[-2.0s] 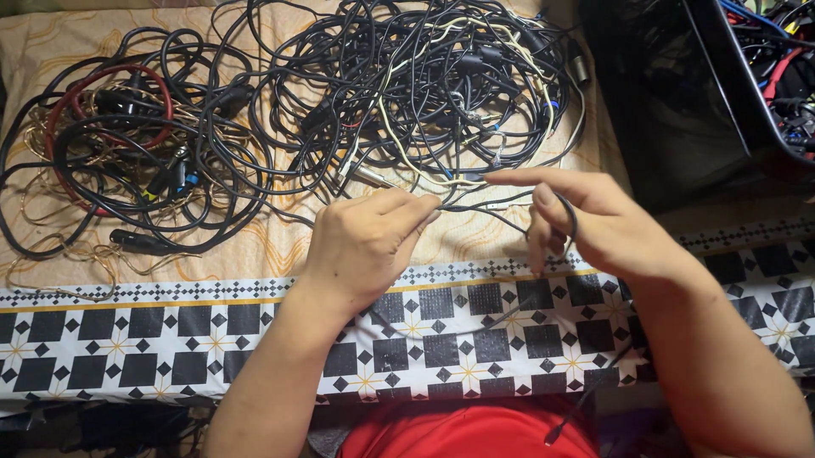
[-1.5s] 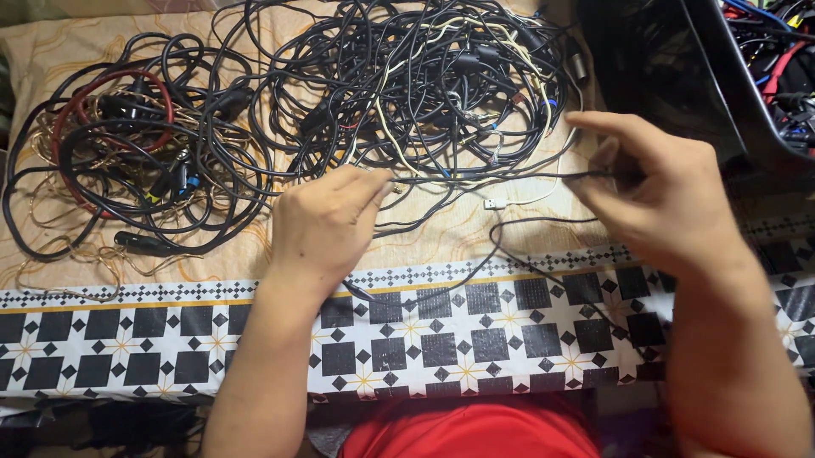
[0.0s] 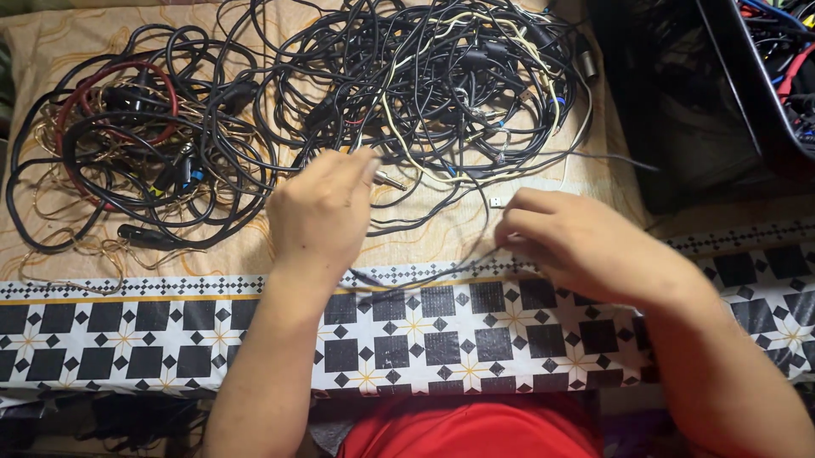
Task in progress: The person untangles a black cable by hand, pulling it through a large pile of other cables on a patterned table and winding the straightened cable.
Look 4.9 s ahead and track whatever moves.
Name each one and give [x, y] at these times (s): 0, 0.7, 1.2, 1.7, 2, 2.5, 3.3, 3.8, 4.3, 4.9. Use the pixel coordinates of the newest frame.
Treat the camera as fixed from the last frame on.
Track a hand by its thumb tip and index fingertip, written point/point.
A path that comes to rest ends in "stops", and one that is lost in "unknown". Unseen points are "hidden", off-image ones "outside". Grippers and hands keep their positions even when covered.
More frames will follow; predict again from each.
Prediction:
thin black cable: [481, 252] [542, 241] [475, 216] [482, 223] [486, 218] [477, 230] [477, 247] [481, 240] [481, 227] [479, 223]
left hand: [372, 165]/[373, 154] [357, 149]/[357, 143] [460, 219]/[462, 207] [464, 230]/[470, 211] [447, 210]/[472, 216] [443, 207]/[461, 222] [459, 220]/[476, 246] [470, 247]/[476, 244] [464, 231]/[474, 228] [467, 230]/[476, 239]
right hand: [511, 254]/[505, 240] [559, 203]/[556, 178] [502, 221]/[485, 208] [509, 227]/[501, 218] [518, 226]/[506, 211] [511, 233]/[494, 212] [503, 244]/[488, 239] [494, 240]/[487, 225] [488, 240]/[485, 210] [495, 228]/[478, 200]

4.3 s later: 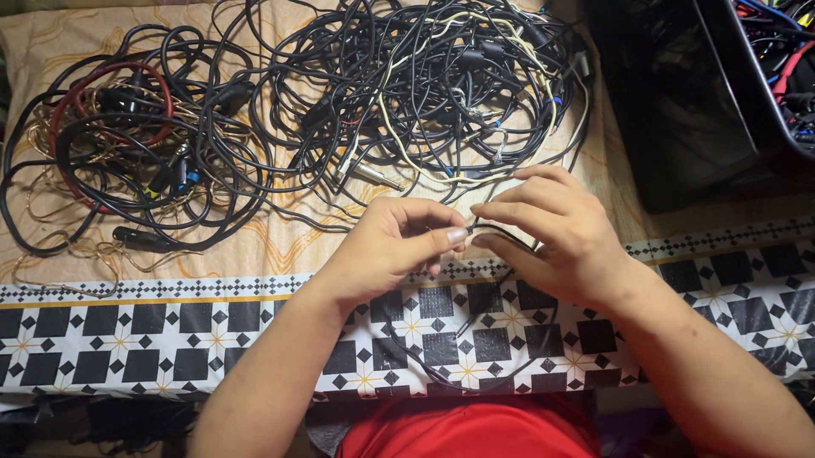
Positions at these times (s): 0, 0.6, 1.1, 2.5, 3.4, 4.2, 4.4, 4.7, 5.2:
thin black cable: [476, 228] [474, 223] [472, 220] [473, 220] [474, 206] [485, 219] [488, 220] [496, 220] [501, 205]
left hand: [459, 232]/[469, 228] [462, 230]/[472, 240] [458, 229]/[468, 230] [447, 221]/[453, 210] [446, 207]/[446, 189] [434, 207]/[440, 192] [429, 208]/[433, 191] [419, 207]/[430, 195] [404, 191]/[407, 179]
right hand: [483, 240]/[480, 210] [490, 229]/[472, 200] [488, 223]/[478, 203] [492, 227]/[502, 214] [492, 219]/[494, 225] [517, 204]/[501, 198] [516, 217]/[504, 193] [524, 206]/[510, 187] [554, 169]/[549, 143]

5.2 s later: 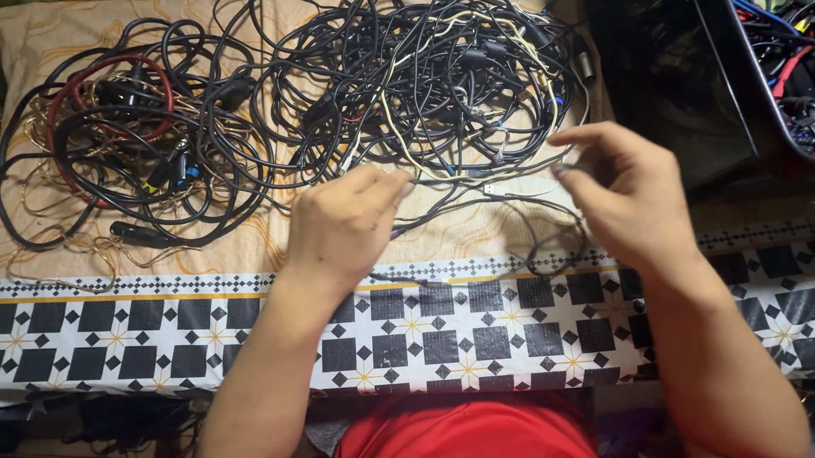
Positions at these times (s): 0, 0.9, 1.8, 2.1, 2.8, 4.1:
thin black cable: [503, 204] [458, 204] [480, 243] [506, 228] [473, 227] [474, 233]
left hand: [406, 188]/[409, 176] [348, 157]/[346, 145] [393, 175]/[392, 166] [402, 179]/[403, 170] [455, 228]/[459, 218] [457, 239]/[462, 234]
right hand: [557, 168]/[552, 142] [630, 139]/[630, 111] [480, 281]/[470, 267] [493, 295]/[488, 284] [495, 241]/[485, 225] [489, 240]/[484, 227]

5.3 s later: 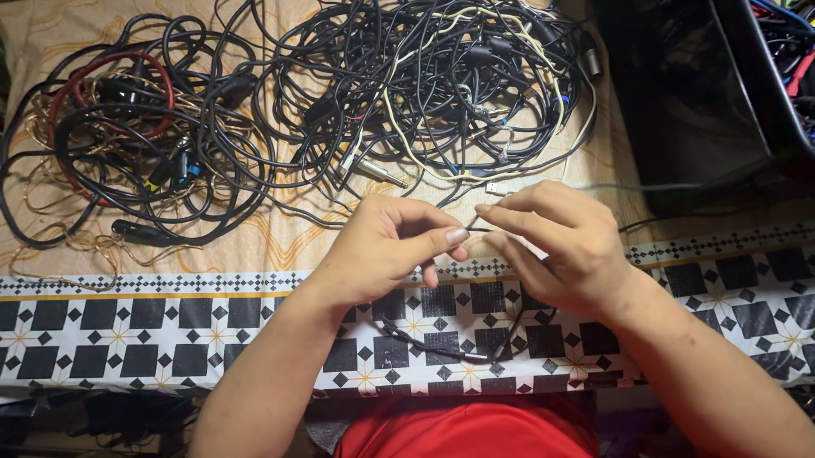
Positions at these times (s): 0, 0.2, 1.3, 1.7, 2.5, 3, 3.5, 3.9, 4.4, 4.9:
thin black cable: [476, 229] [476, 226] [479, 226] [471, 228] [492, 204] [495, 235] [520, 221] [524, 236] [524, 227] [519, 226]
left hand: [457, 236]/[466, 241] [453, 233]/[464, 237] [451, 236]/[472, 220] [457, 233]/[468, 229] [450, 228]/[450, 185] [481, 240]/[441, 154] [492, 268]/[461, 172] [491, 266]/[460, 179] [489, 261]/[444, 174] [487, 263]/[438, 175]
right hand: [492, 234]/[483, 209] [487, 239]/[478, 209] [499, 227]/[487, 218] [500, 223]/[490, 209] [515, 198]/[513, 206] [526, 178]/[521, 183] [534, 174]/[516, 182] [561, 188]/[549, 148] [598, 134]/[582, 114] [593, 177]/[569, 128]

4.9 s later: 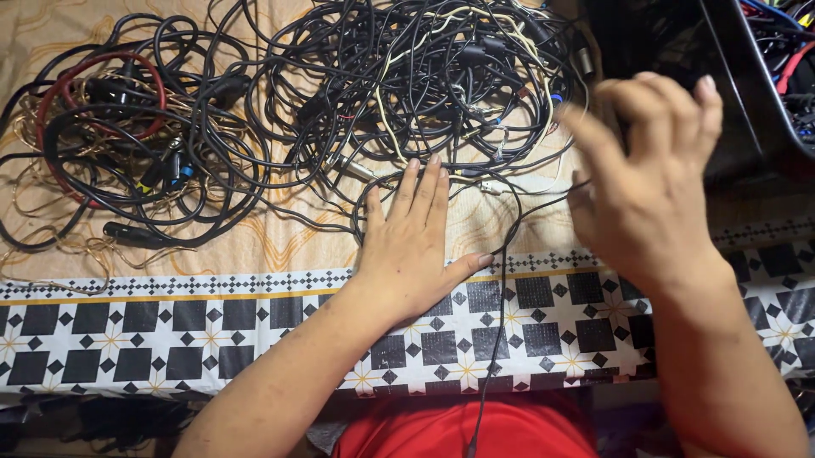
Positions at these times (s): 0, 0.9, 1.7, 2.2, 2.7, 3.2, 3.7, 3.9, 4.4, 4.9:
thin black cable: [517, 221] [509, 232] [517, 197] [512, 215] [499, 207] [503, 203] [496, 195] [491, 194] [473, 231] [477, 239]
left hand: [485, 258]/[435, 170] [484, 259]/[435, 169] [487, 261]/[436, 170] [483, 218]/[480, 154] [396, 165]/[393, 154] [421, 206]/[424, 196] [421, 203]/[422, 194] [419, 201]/[417, 191] [452, 245]/[452, 234] [461, 262]/[469, 237]
right hand: [591, 171]/[567, 121] [527, 230]/[531, 220] [747, 126]/[737, 131] [709, 131]/[691, 137] [669, 151]/[648, 165] [554, 154]/[541, 152] [541, 242]/[552, 254] [679, 309]/[611, 324] [495, 245]/[484, 224] [494, 249]/[486, 234]

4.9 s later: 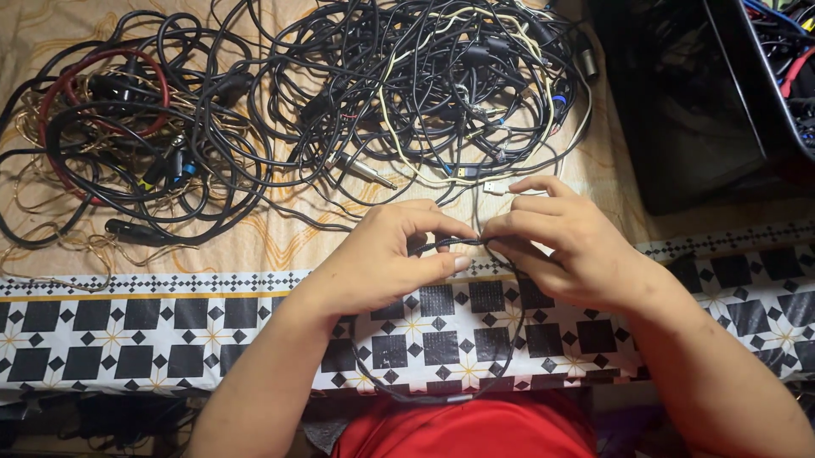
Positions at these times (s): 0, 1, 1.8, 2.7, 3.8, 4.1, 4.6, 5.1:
thin black cable: [479, 240] [477, 224] [476, 229] [480, 232] [482, 207] [487, 206] [504, 203] [515, 216]
left hand: [462, 263]/[470, 239] [447, 221]/[465, 235] [466, 238]/[468, 258] [469, 245]/[480, 227] [451, 222]/[461, 191] [457, 222]/[464, 198] [438, 208]/[444, 185] [408, 185]/[407, 173]
right hand: [496, 250]/[488, 236] [496, 227]/[478, 203] [489, 233]/[483, 211] [498, 237]/[496, 214] [500, 227]/[506, 216] [508, 219]/[516, 221] [540, 182]/[537, 167] [591, 131]/[594, 116]

